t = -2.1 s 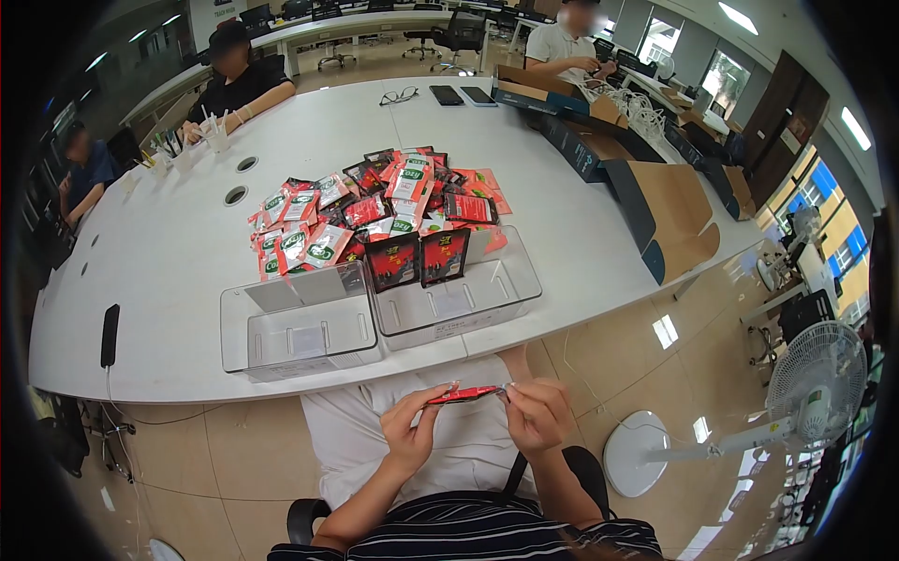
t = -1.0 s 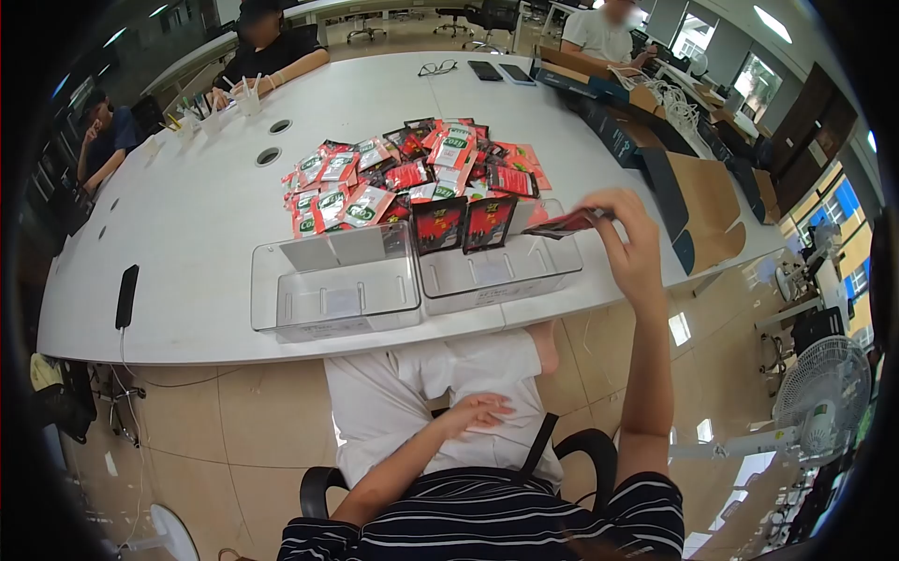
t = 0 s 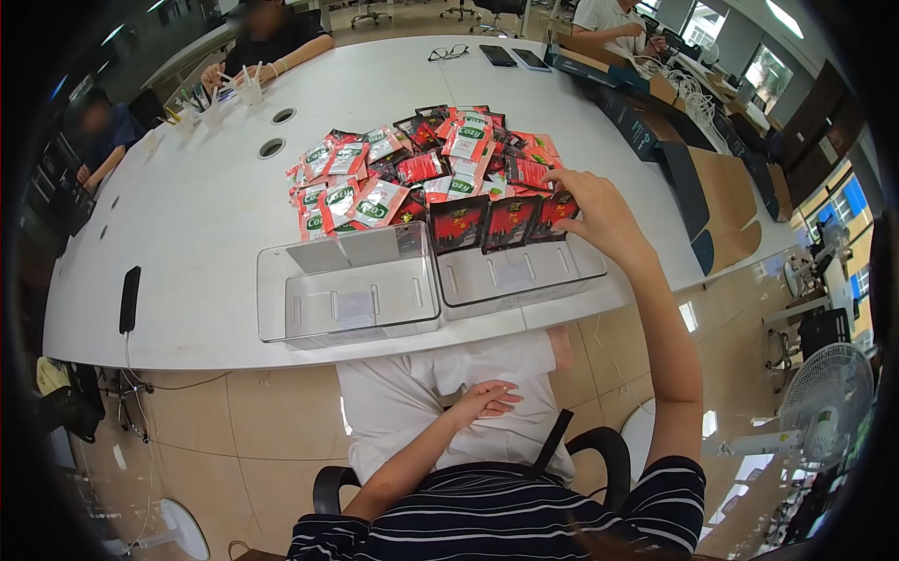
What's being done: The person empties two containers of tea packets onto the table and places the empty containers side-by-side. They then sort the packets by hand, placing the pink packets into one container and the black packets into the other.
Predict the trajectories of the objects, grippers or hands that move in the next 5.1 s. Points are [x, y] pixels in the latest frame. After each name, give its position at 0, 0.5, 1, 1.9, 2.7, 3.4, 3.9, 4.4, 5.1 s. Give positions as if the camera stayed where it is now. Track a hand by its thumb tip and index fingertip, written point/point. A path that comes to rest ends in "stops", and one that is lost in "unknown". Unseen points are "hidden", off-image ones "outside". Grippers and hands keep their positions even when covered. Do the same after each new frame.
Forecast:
coral Cozy tea packet: [469, 137] [469, 137] [453, 134] [447, 147] [415, 167] stops
pink Cozy tea packet: hidden hidden hidden hidden [463, 160] [455, 189] [465, 161] [499, 129] [497, 319]
pink Cozy tea packet: hidden hidden hidden hidden hidden hidden hidden [464, 127] [455, 340]
left hand: [504, 387]/[514, 387] [506, 386]/[516, 386] [503, 386]/[514, 386] [504, 387]/[514, 387] [504, 385]/[514, 386] [503, 385]/[514, 386] [504, 386]/[514, 386] [503, 387]/[513, 388] [406, 389]/[456, 335]
right hand: [558, 227]/[552, 180] [512, 148]/[517, 130] [460, 160]/[466, 133] [469, 185]/[460, 127] [462, 170]/[461, 154] [459, 206]/[461, 179] [467, 168]/[469, 160] [498, 132]/[502, 126] [500, 327]/[493, 310]

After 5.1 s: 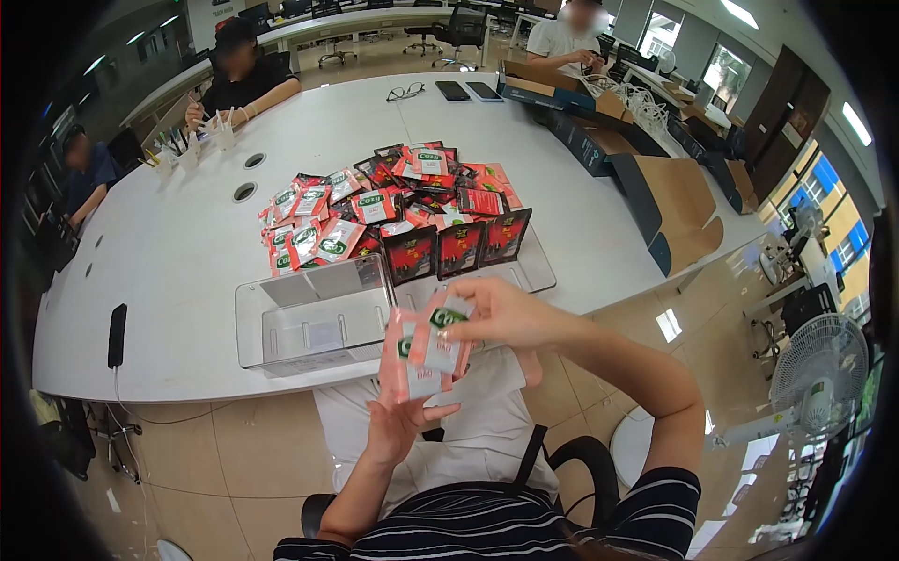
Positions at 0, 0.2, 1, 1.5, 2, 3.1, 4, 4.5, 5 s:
pink Cozy tea packet: [444, 332] [439, 356] [304, 290] [251, 300] [261, 300] stops
pink Cozy tea packet: [407, 353] [404, 372] [477, 421] [480, 423] [477, 425] [338, 360] [298, 292] [298, 292] [288, 295]
pink Cozy tea packet: hidden hidden hidden hidden hidden [315, 359] [241, 362] [233, 356] [283, 362]
left hand: [368, 400]/[414, 353] [403, 382]/[411, 356] [472, 420]/[481, 414] [473, 422]/[483, 410] [473, 424]/[483, 414] [312, 379]/[328, 359] [225, 383]/[212, 372] [235, 369]/[170, 336] [276, 377]/[223, 330]
right hand: [446, 338]/[440, 324] [440, 359]/[435, 343] [322, 292]/[321, 273] [270, 294]/[260, 272] [271, 298]/[263, 269] [348, 347]/[349, 327] [312, 283]/[305, 267] [305, 286]/[293, 252] [297, 363]/[263, 348]

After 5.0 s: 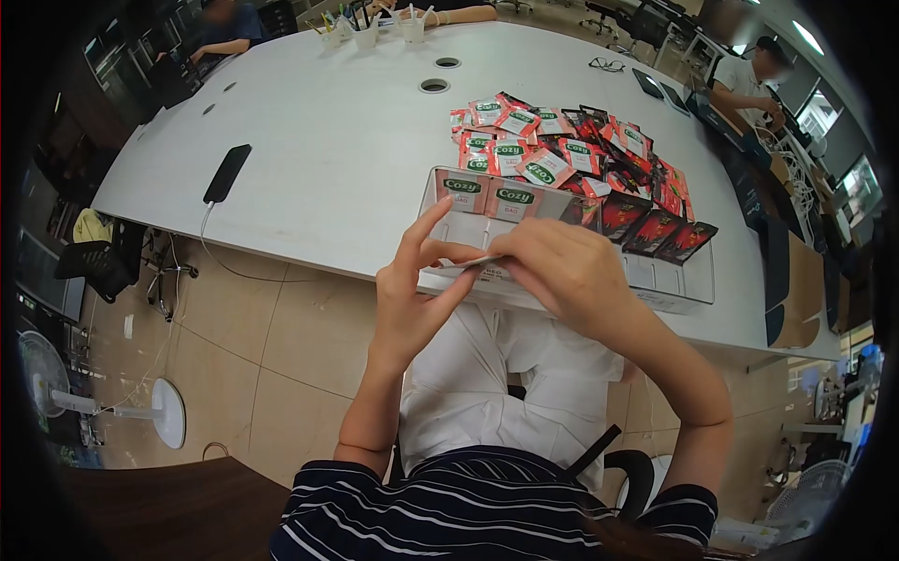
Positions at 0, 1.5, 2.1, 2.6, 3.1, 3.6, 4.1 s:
pink Cozy tea packet: [475, 262] [562, 212] [614, 220] stops
left hand: [471, 274]/[441, 200] [456, 244]/[441, 186] [497, 270]/[485, 201] [509, 203]/[500, 164] [522, 142]/[520, 126] [502, 148]/[508, 136] [505, 158]/[514, 144]
right hand: [516, 270]/[495, 239] [574, 204]/[578, 180] [668, 170]/[675, 161] [748, 315]/[749, 298] [748, 319]/[742, 292] [747, 319]/[741, 295] [775, 291]/[771, 270]

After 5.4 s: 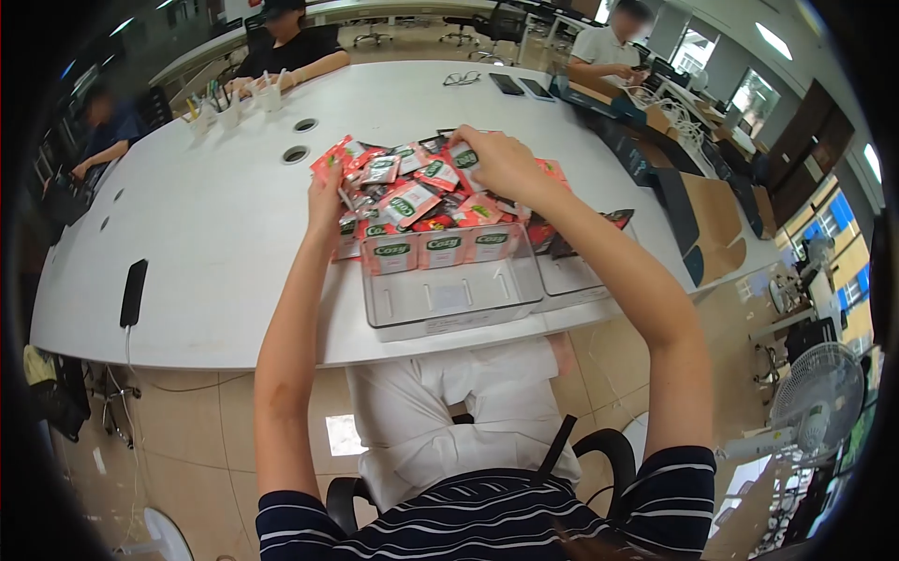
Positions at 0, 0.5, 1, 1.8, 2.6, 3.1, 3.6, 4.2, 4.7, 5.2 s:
coral Cozy tea packet: [468, 163] [442, 204] [385, 260] stops
coral Cozy tea packet: [341, 192] [343, 194] [348, 194] [362, 189] [429, 164] [441, 249] stops
coral Cozy tea packet: [333, 158] [338, 165] [338, 163] [368, 152] [344, 154] [352, 150] [371, 142] [393, 173] [496, 243] [491, 250]
left hand: [339, 160]/[343, 176] [336, 165]/[344, 181] [337, 161]/[347, 174] [352, 159]/[373, 171] [339, 159]/[348, 156] [341, 165]/[341, 163] [350, 164]/[357, 162] [377, 180]/[387, 164] [388, 202]/[377, 185] [383, 193]/[376, 178]
right hand: [478, 169]/[464, 145] [441, 217]/[442, 201] [389, 253]/[385, 229] [372, 207]/[367, 187] [456, 176]/[451, 164] [451, 245]/[434, 221] [443, 245]/[425, 223] [401, 176]/[393, 162] [506, 238]/[510, 221] [498, 241]/[500, 210]

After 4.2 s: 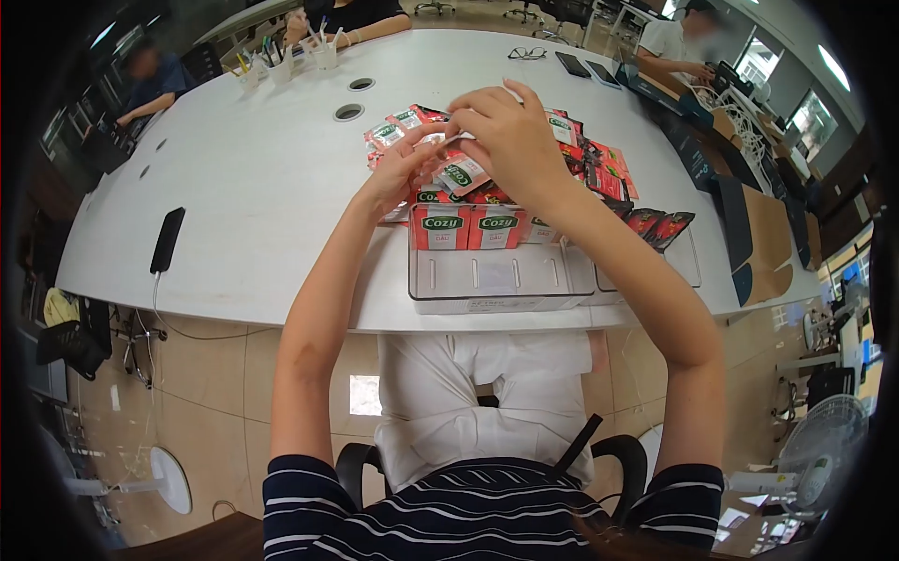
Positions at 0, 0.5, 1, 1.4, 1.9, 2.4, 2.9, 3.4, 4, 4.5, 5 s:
coral Cozy tea packet: [452, 139] [553, 226] stops
pink Cozy tea packet: hidden hidden hidden hidden hidden hidden hidden hidden hidden [419, 94] [522, 299]
bunch of pink Cozy tea packets: hidden hidden hidden hidden [406, 129] [399, 139] [404, 126] [445, 131] [452, 132] [397, 112] [511, 321]
left hand: [436, 145]/[447, 129] [444, 169]/[434, 150] [439, 158]/[434, 143] [467, 206]/[472, 161] [399, 133]/[406, 117] [400, 153]/[391, 138] [385, 139]/[387, 128] [437, 159]/[446, 119] [442, 150]/[455, 124] [399, 128]/[399, 123] [501, 332]/[507, 314]
right hand: [463, 142]/[456, 126] [567, 223]/[573, 205] [557, 225]/[564, 192] [649, 196]/[660, 186] [730, 248]/[709, 239] [729, 252]/[706, 240] [728, 252]/[705, 241] [725, 249]/[704, 241] [722, 246]/[702, 240] [721, 246]/[701, 240] [734, 310]/[721, 295]

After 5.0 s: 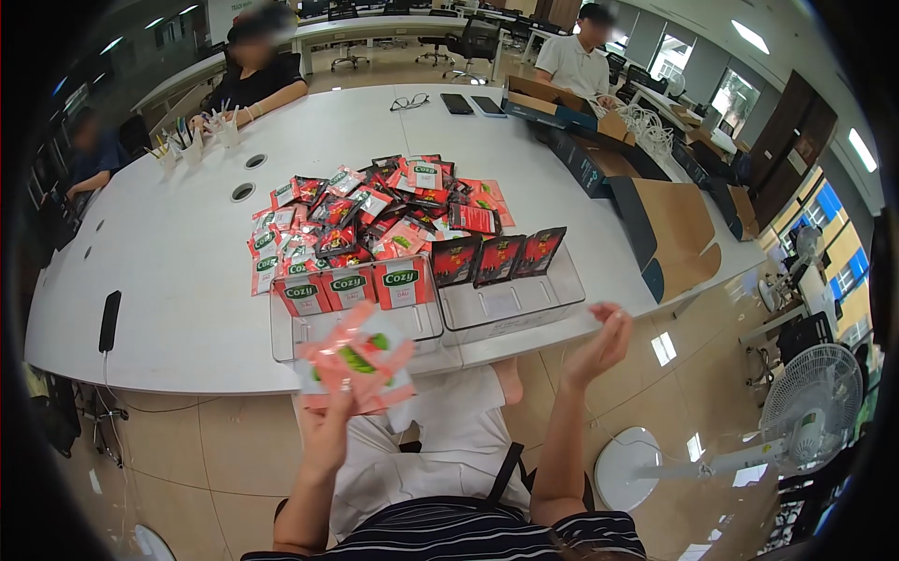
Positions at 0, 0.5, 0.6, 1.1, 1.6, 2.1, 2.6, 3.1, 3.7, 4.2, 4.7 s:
pink Cozy tea packet: [358, 351] [462, 353] [477, 351] [421, 368] [406, 375] [452, 342] [383, 331] [316, 309] [299, 299] stops
bunch of pink Cozy tea packets: [351, 372] [407, 380] [406, 377] [368, 364] [349, 379] [211, 324] [236, 310] [239, 313] [242, 311] [243, 312] [220, 349]
left hand: [339, 383]/[349, 365] [416, 390]/[430, 379] [405, 386]/[421, 377] [375, 384]/[395, 366] [374, 397]/[375, 373] [214, 331]/[219, 312] [234, 317]/[246, 312] [237, 318]/[253, 316] [240, 318]/[252, 312] [242, 318]/[252, 312] [220, 350]/[222, 336]
right hand: [620, 316]/[603, 303] [470, 377]/[485, 363] [482, 372]/[498, 366] [451, 392]/[440, 377] [417, 399]/[433, 378] [457, 359]/[467, 346] [395, 337]/[391, 322] [318, 309]/[318, 298] [311, 301]/[280, 258] [313, 305]/[283, 257] [282, 347]/[263, 293]

